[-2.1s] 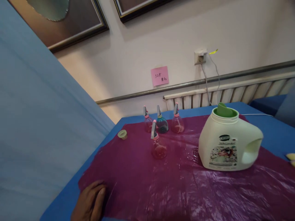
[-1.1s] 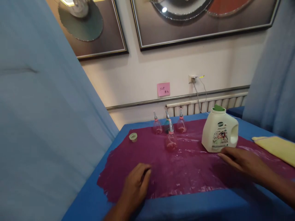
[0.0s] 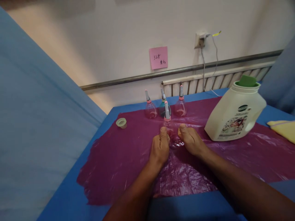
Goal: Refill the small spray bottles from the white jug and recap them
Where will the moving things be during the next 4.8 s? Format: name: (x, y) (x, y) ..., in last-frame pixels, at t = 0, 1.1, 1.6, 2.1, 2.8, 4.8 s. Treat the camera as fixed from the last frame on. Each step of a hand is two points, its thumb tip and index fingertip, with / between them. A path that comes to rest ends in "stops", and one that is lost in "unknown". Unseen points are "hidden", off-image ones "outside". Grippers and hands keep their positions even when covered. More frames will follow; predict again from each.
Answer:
pink and grey spray head: (167, 111) (167, 111) (170, 116) (167, 117) (135, 138) (124, 156)
left hand: (163, 128)/(165, 146) (174, 135)/(166, 121) (176, 137)/(168, 123) (177, 138)/(169, 122) unknown
right hand: (179, 125)/(186, 140) (177, 126)/(181, 124) (166, 123)/(172, 122) (166, 123)/(172, 121) (136, 141)/(134, 132) unknown

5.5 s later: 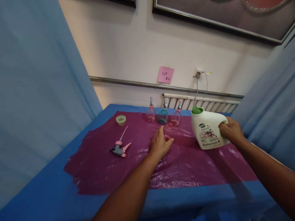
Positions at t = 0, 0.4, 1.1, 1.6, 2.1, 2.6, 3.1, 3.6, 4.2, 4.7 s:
right hand: (219, 123)/(217, 123) (213, 121)/(214, 121) (211, 121)/(213, 120) (211, 121)/(215, 120) (213, 119)/(217, 119) (214, 118)/(217, 118) stops

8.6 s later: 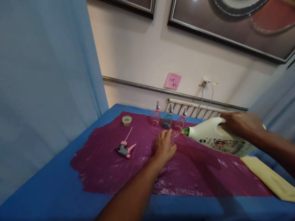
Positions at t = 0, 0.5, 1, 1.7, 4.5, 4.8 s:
pink and grey spray head: (124, 150) (124, 150) (124, 150) hidden (193, 104) (201, 106)
white jug with green spout: (220, 136) (220, 136) (220, 135) (213, 137) (224, 130) (224, 130)
right hand: (221, 122)/(225, 125) (221, 122)/(225, 124) (221, 122)/(224, 124) (217, 124)/(219, 126) (186, 107)/(187, 101) (197, 106)/(196, 104)

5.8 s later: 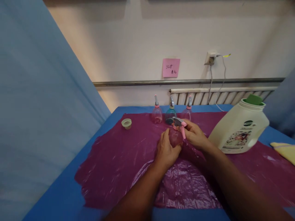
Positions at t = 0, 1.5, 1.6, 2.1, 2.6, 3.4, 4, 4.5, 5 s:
right hand: (174, 129)/(174, 125) (172, 128)/(179, 127) (172, 128)/(179, 127) (178, 126)/(175, 117) (174, 129)/(175, 121) (178, 127)/(176, 117) (172, 129)/(176, 118) (176, 128)/(171, 125) (175, 129)/(175, 128)

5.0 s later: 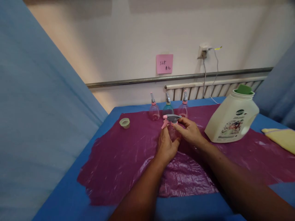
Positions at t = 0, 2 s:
clear pink spray bottle: (173, 133) (135, 121)
pink and grey spray head: (171, 119) (131, 106)
left hand: (180, 138)/(169, 121) (179, 144)/(179, 143)
right hand: (172, 124)/(173, 124) (145, 99)/(147, 97)

